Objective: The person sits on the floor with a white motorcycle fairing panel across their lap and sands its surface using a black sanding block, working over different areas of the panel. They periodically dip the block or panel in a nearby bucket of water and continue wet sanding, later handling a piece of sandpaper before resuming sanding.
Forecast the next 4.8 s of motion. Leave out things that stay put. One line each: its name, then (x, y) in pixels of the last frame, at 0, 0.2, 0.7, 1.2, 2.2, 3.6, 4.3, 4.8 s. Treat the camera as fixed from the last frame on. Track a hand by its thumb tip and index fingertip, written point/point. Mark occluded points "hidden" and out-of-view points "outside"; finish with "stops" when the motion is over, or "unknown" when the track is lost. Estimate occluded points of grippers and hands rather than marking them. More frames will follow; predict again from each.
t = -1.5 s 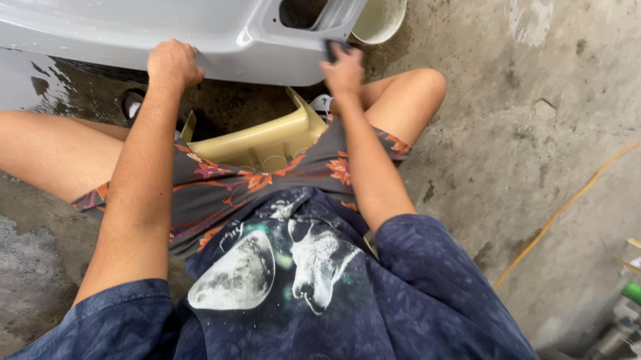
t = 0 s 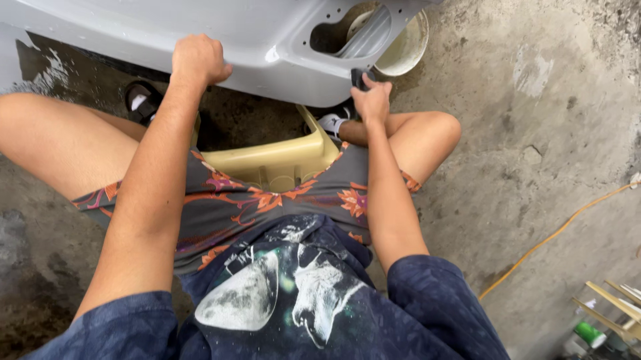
black sanding block: (363, 80) (309, 68) (286, 63) (286, 64) (327, 74) (346, 84) (304, 71) (302, 72)
left hand: (229, 65)/(210, 62) (227, 66)/(211, 60) (225, 80)/(210, 74) (221, 74)/(214, 65) (200, 75)/(189, 65) (205, 87)/(190, 54) (214, 91)/(198, 54) (219, 97)/(201, 59)
right hand: (348, 82)/(362, 65) (292, 79)/(307, 54) (269, 73)/(288, 45) (275, 78)/(287, 47) (308, 83)/(327, 61) (332, 91)/(347, 72) (294, 90)/(304, 63) (293, 89)/(304, 63)

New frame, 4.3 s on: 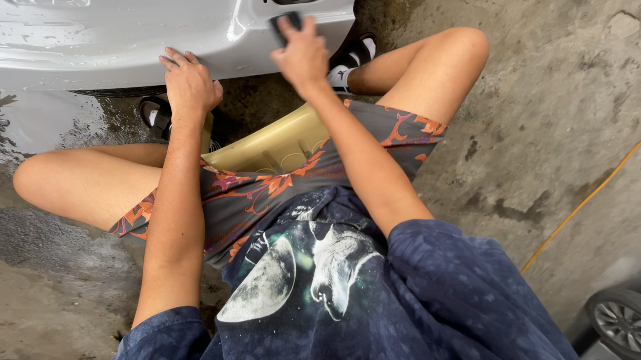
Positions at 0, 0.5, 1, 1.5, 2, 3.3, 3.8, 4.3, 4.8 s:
black sanding block: (286, 27) (285, 30) (324, 24) (348, 24) (330, 26) (274, 41) outside (259, 16) outside
left hand: (211, 83)/(182, 51) (218, 88)/(187, 55) (221, 84)/(190, 54) (212, 85)/(183, 56) (207, 67)/(182, 42) (228, 99)/(210, 54) (240, 103)/(222, 67) (231, 104)/(218, 78) (231, 102)/(222, 73)
right hand: (283, 53)/(284, 18) (282, 52)/(284, 18) (313, 45)/(323, 10) (331, 44)/(342, 15) (313, 35)/(329, 1) (281, 67)/(260, 34) outside (278, 24)/(251, 5) (284, 5)/outside

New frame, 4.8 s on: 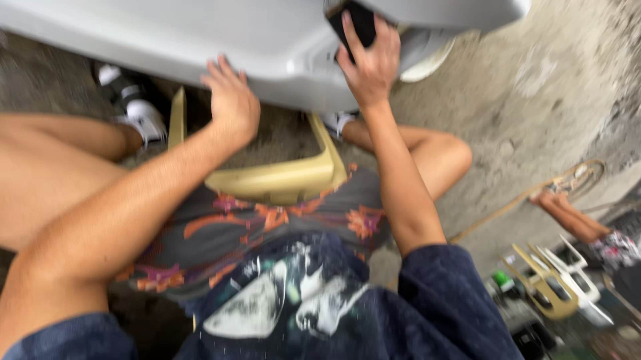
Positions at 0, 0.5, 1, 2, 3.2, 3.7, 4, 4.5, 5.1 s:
black sanding block: (354, 26) (345, 41) (326, 55) (329, 43) (349, 56) (357, 59) (355, 66) (353, 39) (322, 45)
left hand: (239, 97)/(239, 63) (244, 100)/(240, 66) (241, 106)/(242, 67) (246, 106)/(246, 66) (240, 121)/(240, 74) (236, 117)/(239, 72) (238, 113)/(242, 72) (253, 101)/(246, 65) (264, 111)/(267, 83)
right hand: (342, 50)/(336, 23) (342, 62)/(328, 43) (336, 65)/(326, 47) (334, 59)/(322, 34) (351, 70)/(353, 48) (354, 65)/(363, 44) (347, 66)/(358, 44) (342, 67)/(331, 45) (330, 63)/(315, 37)

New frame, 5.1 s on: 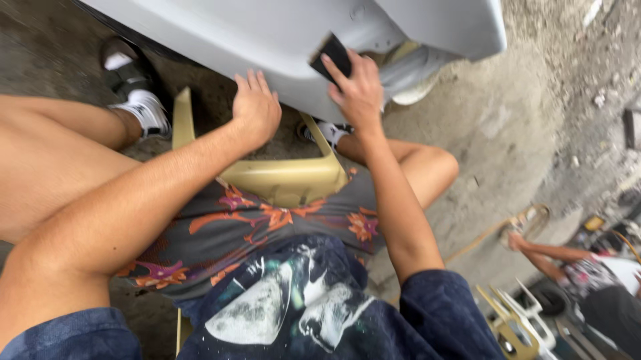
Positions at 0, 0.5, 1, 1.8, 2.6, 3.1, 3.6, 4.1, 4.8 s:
black sanding block: (334, 60) (333, 72) (307, 81) (288, 71) (320, 77) (335, 82) (344, 85) (353, 61) (347, 48)
left hand: (268, 115)/(274, 90) (263, 110)/(255, 94) (270, 132)/(266, 116) (253, 145)/(250, 134) (256, 139)/(251, 130) (258, 130)/(255, 121) (243, 125)/(240, 125) (246, 110)/(240, 109) (261, 115)/(260, 102)
right hand: (338, 78)/(329, 51) (317, 92)/(324, 63) (296, 96)/(303, 65) (284, 89)/(292, 56) (309, 90)/(322, 65) (331, 86)/(349, 71) (328, 89)/(344, 72) (345, 83)/(337, 56) (340, 66)/(326, 44)

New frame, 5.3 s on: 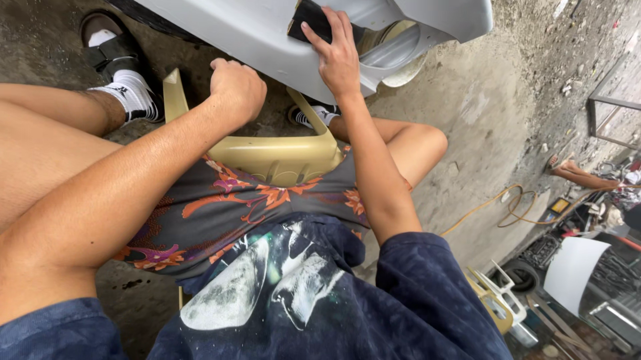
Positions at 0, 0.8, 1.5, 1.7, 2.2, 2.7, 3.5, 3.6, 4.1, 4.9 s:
black sanding block: (314, 25) (324, 31) (325, 23) (330, 19) outside (292, 7) outside outside outside outside
left hand: (247, 100)/(245, 86) (255, 98)/(253, 86) (256, 99)/(252, 87) (253, 105)/(249, 88) (253, 113)/(254, 90) (277, 103)/(271, 87) (288, 103)/(280, 83) (285, 114)/(283, 89) (275, 152)/(267, 143) (294, 133)/(286, 135)
right hand: (325, 50)/(311, 28) (339, 50)/(319, 28) (336, 50)/(317, 23) (338, 40)/(318, 16) outside (298, 13)/outside (276, 6)/outside outside outside outside

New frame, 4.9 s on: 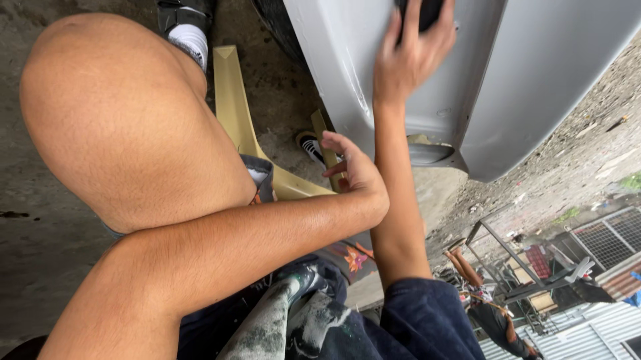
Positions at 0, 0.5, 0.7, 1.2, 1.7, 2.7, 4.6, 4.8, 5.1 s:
black sanding block: (421, 13) (386, 34) (373, 41) (373, 57) (377, 70) (429, 49) outside outside hidden
left hand: (332, 181)/(324, 177) (314, 200)/(318, 179) (317, 184)/(314, 171) (354, 120)/(374, 94) (368, 55)/(378, 46) (418, 73)/(466, 23) outside (361, 6)/outside outside
right hand: (390, 26)/(405, 5) (391, 22)/(405, 15) (364, 56)/(370, 31) (350, 74)/(362, 49) (407, 151)/(417, 137) (427, 149)/(435, 134) (399, 146)/(404, 126) (400, 146)/(404, 126) (399, 157)/(402, 137)

